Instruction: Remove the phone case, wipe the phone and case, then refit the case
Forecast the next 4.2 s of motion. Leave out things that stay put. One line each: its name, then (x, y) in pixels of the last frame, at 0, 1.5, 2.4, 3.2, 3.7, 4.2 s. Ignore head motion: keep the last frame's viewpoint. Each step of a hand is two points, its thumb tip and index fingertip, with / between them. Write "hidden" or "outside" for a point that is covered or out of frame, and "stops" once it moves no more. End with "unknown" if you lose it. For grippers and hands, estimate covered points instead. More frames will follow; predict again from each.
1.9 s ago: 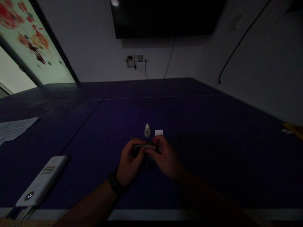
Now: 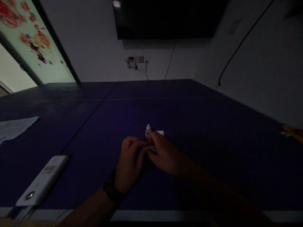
blue-gray smartphone: (147, 150) (145, 157) (143, 152) (145, 160) (143, 160) (145, 161)
white phone case with gold trim: (148, 149) (146, 156) (144, 152) (145, 160) (143, 160) (146, 161)
left hand: (145, 148)/(149, 145) (138, 146)/(138, 141) (141, 142)/(150, 136) (143, 140)/(144, 139) (142, 139)/(143, 139) (146, 147)/(145, 139)
right hand: (150, 150)/(149, 146) (147, 150)/(145, 150) (144, 145)/(149, 132) (142, 149)/(138, 138) (142, 145)/(137, 138) (145, 147)/(144, 141)

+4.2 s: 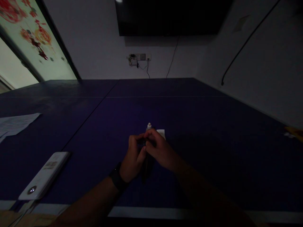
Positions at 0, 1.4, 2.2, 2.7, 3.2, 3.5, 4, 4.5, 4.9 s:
blue-gray smartphone: (145, 159) (146, 156) (144, 153) (145, 153) (147, 155) (148, 158) (139, 149) (133, 149) (129, 146)
white phone case with gold trim: (145, 159) (147, 157) (146, 153) (147, 153) (150, 155) (152, 158) (146, 151) (143, 150) (162, 147)
left hand: (146, 145)/(145, 138) (153, 158)/(153, 137) (147, 160)/(142, 130) (148, 163)/(144, 132) (149, 169)/(144, 136) (148, 172)/(147, 140) (143, 151)/(141, 130) (136, 137)/(132, 126) (124, 131)/(130, 127)
right hand: (144, 145)/(144, 139) (147, 153)/(143, 139) (147, 147)/(143, 132) (145, 142)/(143, 135) (150, 148)/(142, 144) (150, 144)/(144, 146) (147, 144)/(145, 138) (144, 147)/(146, 132) (161, 132)/(150, 134)

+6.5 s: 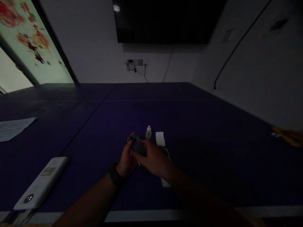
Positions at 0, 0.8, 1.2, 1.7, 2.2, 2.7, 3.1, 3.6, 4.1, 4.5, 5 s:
blue-gray smartphone: (139, 149) (139, 163) (137, 168) (140, 171) stops
white phone case with gold trim: (165, 168) (165, 168) (165, 168) (164, 165) (160, 164) stops
white dropper cap with pipette: (149, 128) (149, 128) (149, 128) (149, 128) (149, 128) (149, 128) (149, 128) (149, 128) (149, 128) (159, 115) (163, 126)
left hand: (131, 138)/(136, 134) (139, 143)/(140, 150) (141, 149)/(141, 152) (134, 143)/(136, 143) (138, 149)/(138, 150) (133, 142)/(134, 144) (133, 140)/(134, 143) stops
right hand: (134, 153)/(138, 143) (133, 161)/(141, 151) (131, 164)/(140, 152) (162, 184)/(157, 161) (160, 187)/(154, 162) (164, 134)/(165, 135) (161, 134)/(161, 133) (152, 127)/(150, 124) (148, 128)/(146, 127) (159, 114)/(157, 114) (163, 123)/(163, 125)

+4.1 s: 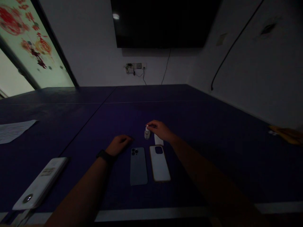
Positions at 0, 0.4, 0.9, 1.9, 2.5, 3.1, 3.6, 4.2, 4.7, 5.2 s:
white phone case with gold trim: (160, 163) (160, 163) (160, 163) (160, 163) (160, 163) (160, 163) (160, 163) (160, 163) (155, 156) (148, 148)
white dropper cap with pipette: (148, 127) (157, 114) (162, 126) (161, 129) (151, 118) (147, 128) stops
folded white tissue: (159, 139) (159, 139) (159, 139) (159, 139) (159, 139) (159, 139) (159, 139) (165, 131) (168, 131) (174, 127)
left hand: (132, 139)/(133, 142) (132, 139)/(132, 142) (132, 139)/(133, 143) (132, 139)/(133, 142) (132, 139)/(133, 142) (132, 139)/(133, 143) (132, 139)/(133, 142) (152, 151)/(147, 150) (150, 144)/(148, 142) (142, 135)/(152, 137)
right hand: (146, 128)/(145, 127) (157, 114)/(156, 114) (161, 123)/(161, 125) (160, 126)/(162, 128) (150, 116)/(150, 117) (147, 128)/(146, 128) (158, 133)/(159, 130) (165, 128)/(167, 130) (168, 128)/(170, 128) (174, 126)/(175, 125)

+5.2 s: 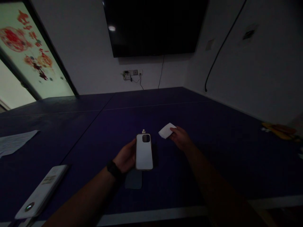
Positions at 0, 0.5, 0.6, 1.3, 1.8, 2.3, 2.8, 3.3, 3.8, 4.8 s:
white phone case with gold trim: (144, 152) (143, 159) (143, 159) (141, 158) (140, 159) (141, 158) (141, 157) (139, 155) (144, 161) (146, 163)
folded white tissue: (167, 131) (163, 130) (160, 127) (138, 147) (137, 162) (136, 149) (135, 160) (143, 161) (147, 141) (143, 148)
left hand: (138, 139)/(147, 141) (137, 145)/(148, 144) (138, 146)/(148, 144) (136, 145)/(145, 148) (136, 145)/(143, 148) (136, 144)/(141, 147) (136, 144)/(140, 146) (134, 142)/(141, 143) (138, 147)/(148, 148) (139, 148)/(151, 150)
right hand: (169, 129)/(170, 127) (170, 125)/(171, 128) (167, 126)/(168, 128) (145, 156)/(137, 153) (140, 175)/(136, 173) (138, 157)/(136, 157) (137, 164)/(136, 165) (144, 167)/(145, 170) (145, 147)/(143, 148) (143, 155)/(142, 156)

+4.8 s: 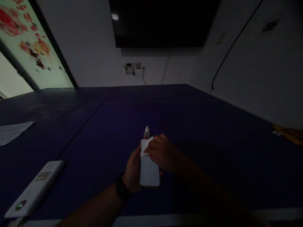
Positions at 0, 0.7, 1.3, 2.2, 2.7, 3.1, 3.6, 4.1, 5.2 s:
white phone case with gold trim: (150, 163) (147, 158) (147, 158) (145, 157) (146, 157) (145, 155) (145, 159) (148, 162) hidden
folded white tissue: (147, 146) (147, 138) (144, 150) (140, 171) (147, 156) (146, 153) (146, 158) (152, 139) (141, 166)
left hand: (142, 146)/(154, 149) (138, 143)/(151, 143) (139, 145)/(148, 144) (138, 144)/(149, 142) (137, 143)/(147, 137) (136, 143)/(147, 139) (139, 144)/(150, 141) (142, 145)/(158, 150) unknown
right hand: (146, 154)/(145, 155) (148, 147)/(145, 146) (148, 158)/(143, 158) (144, 174)/(144, 176) (149, 164)/(147, 166) (148, 160)/(147, 162) (149, 163)/(147, 166) (154, 141)/(151, 141) (148, 173)/(142, 172)

